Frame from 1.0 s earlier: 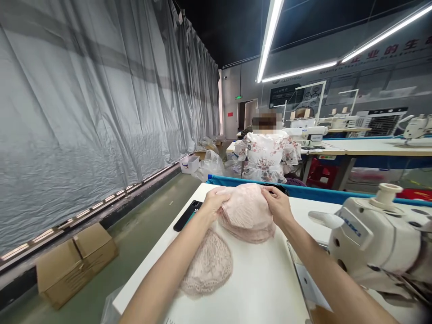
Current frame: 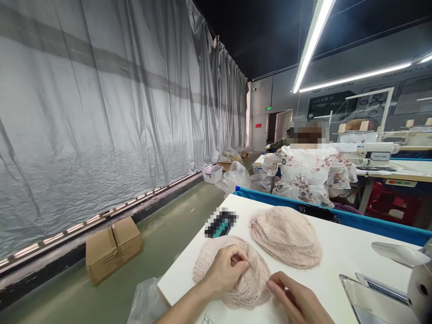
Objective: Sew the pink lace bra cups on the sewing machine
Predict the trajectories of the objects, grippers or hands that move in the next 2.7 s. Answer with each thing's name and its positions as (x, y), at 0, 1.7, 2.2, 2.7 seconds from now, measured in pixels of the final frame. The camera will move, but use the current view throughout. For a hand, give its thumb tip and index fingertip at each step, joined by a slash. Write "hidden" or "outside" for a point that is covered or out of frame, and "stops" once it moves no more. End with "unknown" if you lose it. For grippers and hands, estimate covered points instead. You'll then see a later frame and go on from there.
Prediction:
left hand: (248, 264)/(249, 267) outside unknown

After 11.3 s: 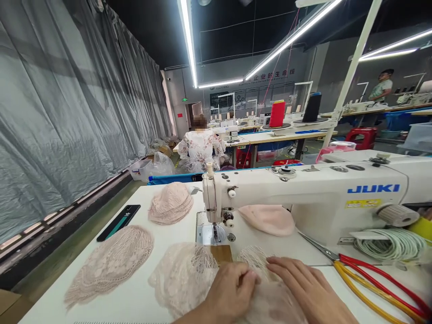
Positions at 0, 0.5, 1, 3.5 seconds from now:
thin stack of pale lace pieces: (290, 286) (268, 264) (272, 270) (310, 281)
sheer pink fabric piece: (271, 301) (274, 274) (263, 288) outside
left hand: (253, 274)/(259, 291) (254, 278)/(261, 286) (251, 267)/(261, 288) outside

